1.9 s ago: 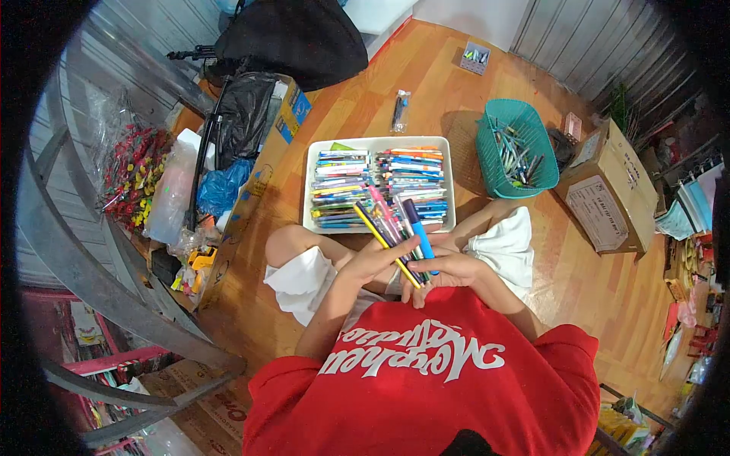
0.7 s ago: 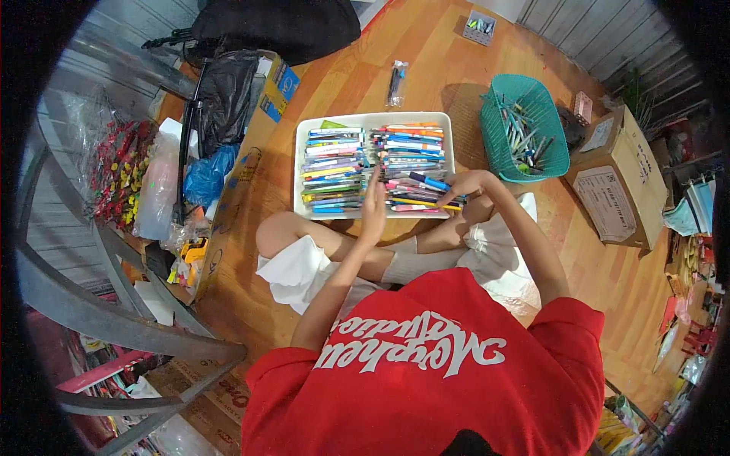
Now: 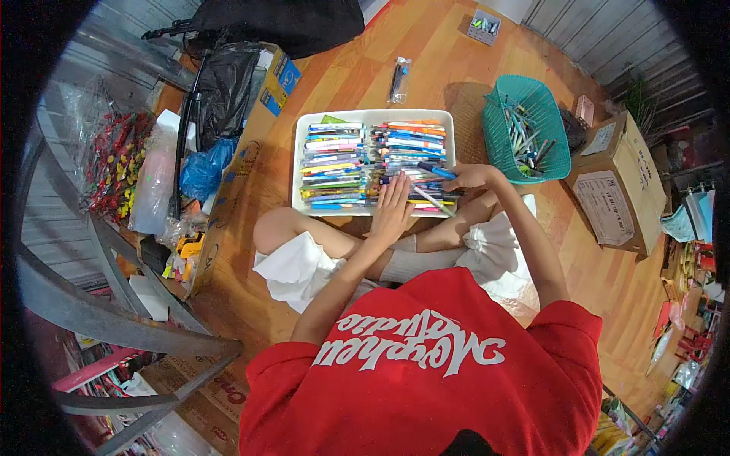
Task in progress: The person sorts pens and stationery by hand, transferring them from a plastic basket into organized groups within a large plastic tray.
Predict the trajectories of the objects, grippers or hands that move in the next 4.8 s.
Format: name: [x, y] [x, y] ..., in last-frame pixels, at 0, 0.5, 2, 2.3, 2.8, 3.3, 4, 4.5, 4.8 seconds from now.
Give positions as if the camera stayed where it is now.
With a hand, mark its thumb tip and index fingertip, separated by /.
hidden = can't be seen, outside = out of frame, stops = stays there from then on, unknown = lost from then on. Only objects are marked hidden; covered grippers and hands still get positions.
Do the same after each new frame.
thick blue marker: [439, 172] [449, 165] [430, 157] [492, 178] [492, 185] [424, 149] [412, 151] [426, 153] [426, 153]
white pen: [433, 202] [426, 193] [369, 172] [400, 172] hidden hidden hidden hidden hidden
left hand: [413, 205]/[408, 178] [412, 200]/[412, 192] [358, 192]/[355, 188] [389, 181]/[387, 177] [422, 189]/[420, 161] [389, 196]/[382, 172] [380, 198]/[375, 180] stops
right hand: [443, 190]/[439, 182] [456, 187]/[450, 179] [450, 170]/[440, 156] [488, 187]/[488, 179] [487, 196]/[488, 191] [432, 154]/[435, 143] [430, 158]/[426, 148] [550, 134]/[564, 117] [523, 165]/[537, 151]

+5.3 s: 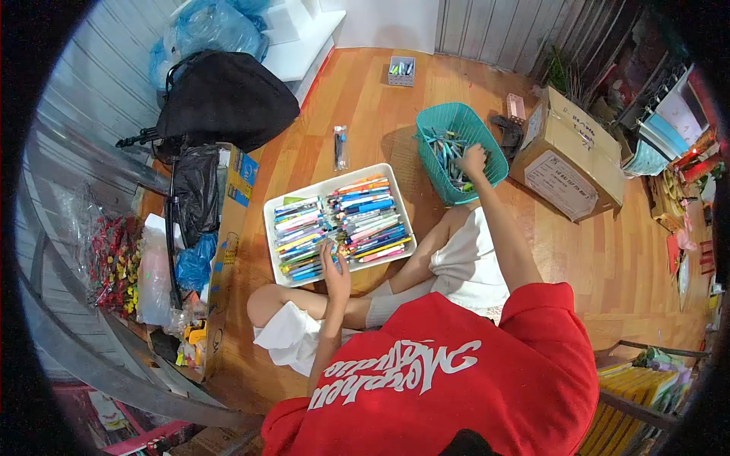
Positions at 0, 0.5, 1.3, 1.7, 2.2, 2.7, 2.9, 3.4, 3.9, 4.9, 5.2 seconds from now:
bunch of white and blue pens: hidden [465, 157] [488, 135] [494, 129] [473, 135] [351, 255] [339, 268] [311, 257] [348, 264] [349, 288] [347, 286]
left hand: [340, 255]/[333, 243] [340, 256]/[332, 243] [338, 254]/[333, 245] [338, 255]/[334, 246] [342, 249]/[335, 238] [377, 275]/[384, 246] [369, 279]/[379, 257] [321, 251]/[328, 261] [362, 261]/[361, 251] [371, 299]/[367, 273] [349, 278]/[354, 270]
right hand: [453, 161]/[475, 148] [456, 162]/[468, 158] [481, 135]/[482, 147] [481, 133]/[484, 147] [460, 138]/[463, 157] [369, 288]/[353, 261] [359, 310]/[341, 279] [365, 244]/[338, 254] [365, 249]/[345, 255] [361, 269]/[341, 280] [357, 277]/[344, 292]

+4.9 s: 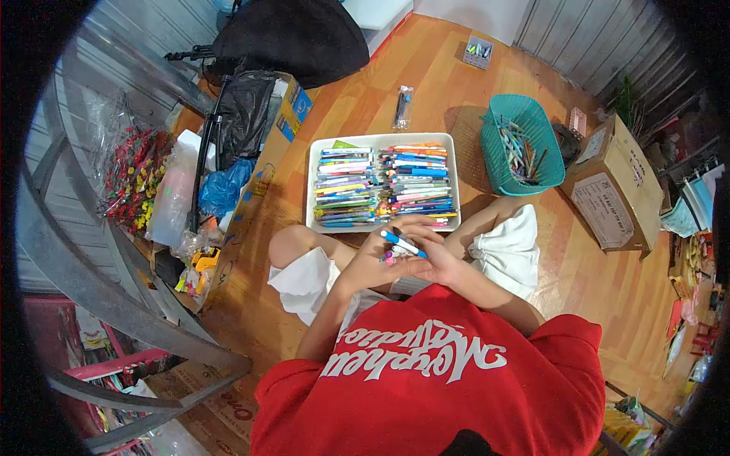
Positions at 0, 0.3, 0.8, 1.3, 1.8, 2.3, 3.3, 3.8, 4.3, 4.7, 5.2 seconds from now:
bunch of white and blue pens: [400, 246] [394, 244] [370, 268] [378, 266] [381, 268] [357, 193] [342, 160] [351, 157] stops
left hand: [429, 263]/[433, 234] [403, 235]/[409, 229] [358, 245]/[383, 236] [366, 244]/[386, 242] [368, 246]/[391, 243] [326, 192]/[333, 188] [345, 170]/[343, 151] [349, 157]/[346, 145] [352, 161]/[349, 140] [333, 217]/[319, 195] [316, 234]/[304, 217]
right hand: [412, 230]/[388, 236] [404, 237]/[386, 250] [383, 288]/[382, 295] [385, 282]/[381, 287] [390, 287]/[385, 291] [364, 209]/[367, 209] [383, 163]/[374, 151] [485, 206]/[481, 199] [547, 143]/[554, 138] [499, 146]/[518, 145] [506, 145]/[520, 148]

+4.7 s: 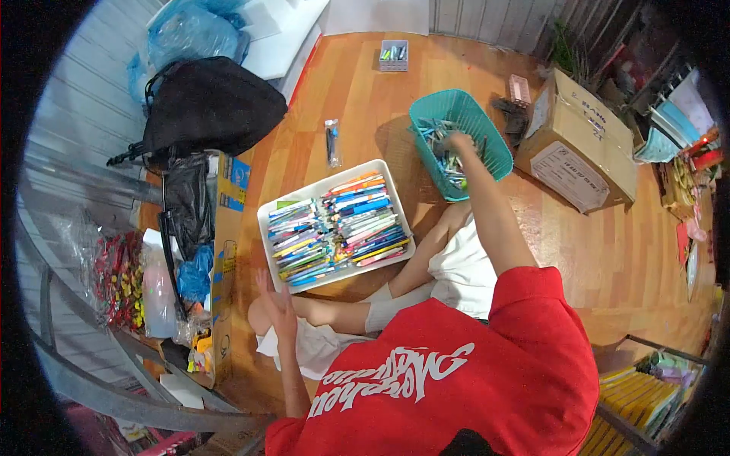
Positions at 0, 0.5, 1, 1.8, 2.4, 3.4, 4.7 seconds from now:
bunch of teal, blue and white pens: [448, 146] [447, 134] [470, 124] [501, 129] [422, 207] [369, 250] [345, 296]
left hand: [284, 289]/[265, 273] [272, 310]/[258, 297] [279, 311]/[269, 297] [299, 303]/[297, 289] [360, 251]/[387, 241] [341, 271]/[359, 255] [331, 286]/[350, 266]
right hand: [437, 150]/[458, 141] [444, 147]/[461, 143] [466, 134]/[471, 139] [490, 129]/[491, 121] [411, 230]/[405, 202] [329, 294]/[327, 273] [322, 342]/[308, 294]

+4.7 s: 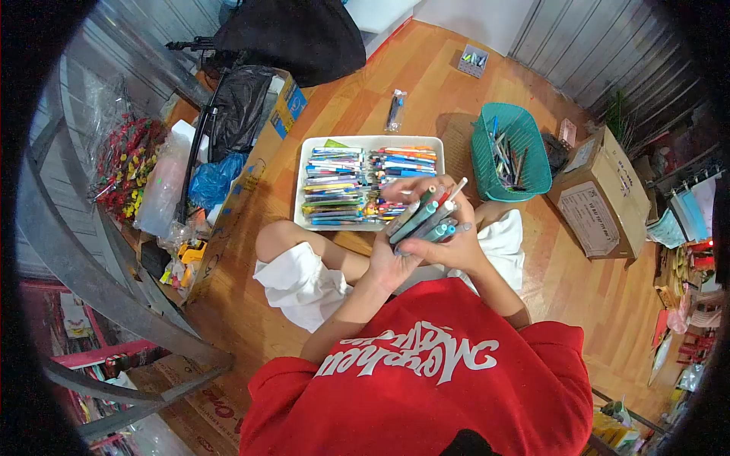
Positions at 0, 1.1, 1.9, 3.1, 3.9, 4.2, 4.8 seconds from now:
bunch of teal, blue and white pens: [424, 217] [417, 223] [425, 217] [380, 224] [347, 228] [350, 239] [351, 249]
left hand: [395, 213]/[422, 199] [391, 220]/[409, 208] [399, 222]/[431, 235] [407, 236]/[401, 222] [361, 219]/[364, 214] [360, 226]/[369, 222] [356, 235]/[367, 227]
right hand: [401, 246]/[416, 189] [406, 224]/[411, 204] [420, 179]/[418, 184] [399, 222]/[375, 217] [383, 235]/[366, 234] [367, 258]/[368, 258] [361, 250]/[361, 252]

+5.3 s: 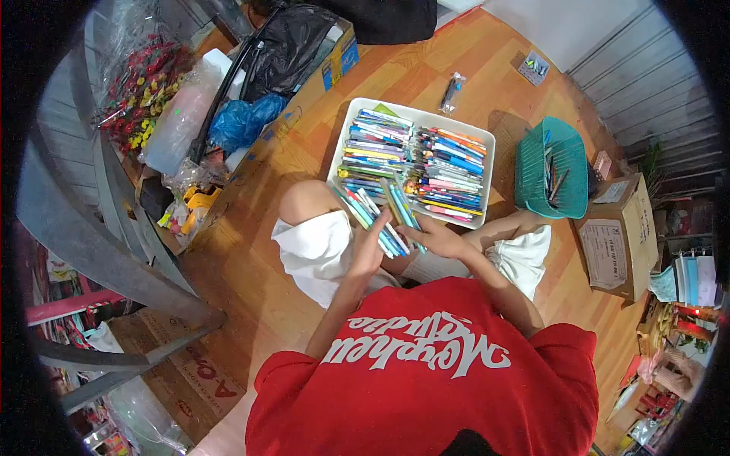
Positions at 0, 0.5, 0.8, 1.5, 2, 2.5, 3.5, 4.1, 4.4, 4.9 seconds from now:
bunch of teal, blue and white pens: [372, 221] [295, 206] stops
bunch of grey-green wrapped pens: [403, 213] [366, 174] [354, 177] [355, 175] [358, 169] stops
left hand: [383, 213]/[388, 207] [296, 194]/[307, 183] [293, 193]/[306, 181] [294, 193]/[305, 180] stops
right hand: [402, 230]/[399, 219] [384, 189]/[391, 190] [370, 196]/[379, 190] [374, 182]/[376, 173] [377, 163]/[378, 156] [382, 173]/[377, 162] [376, 186]/[379, 178] [377, 194]/[381, 189] [377, 190]/[374, 175] [367, 181]/[375, 152]

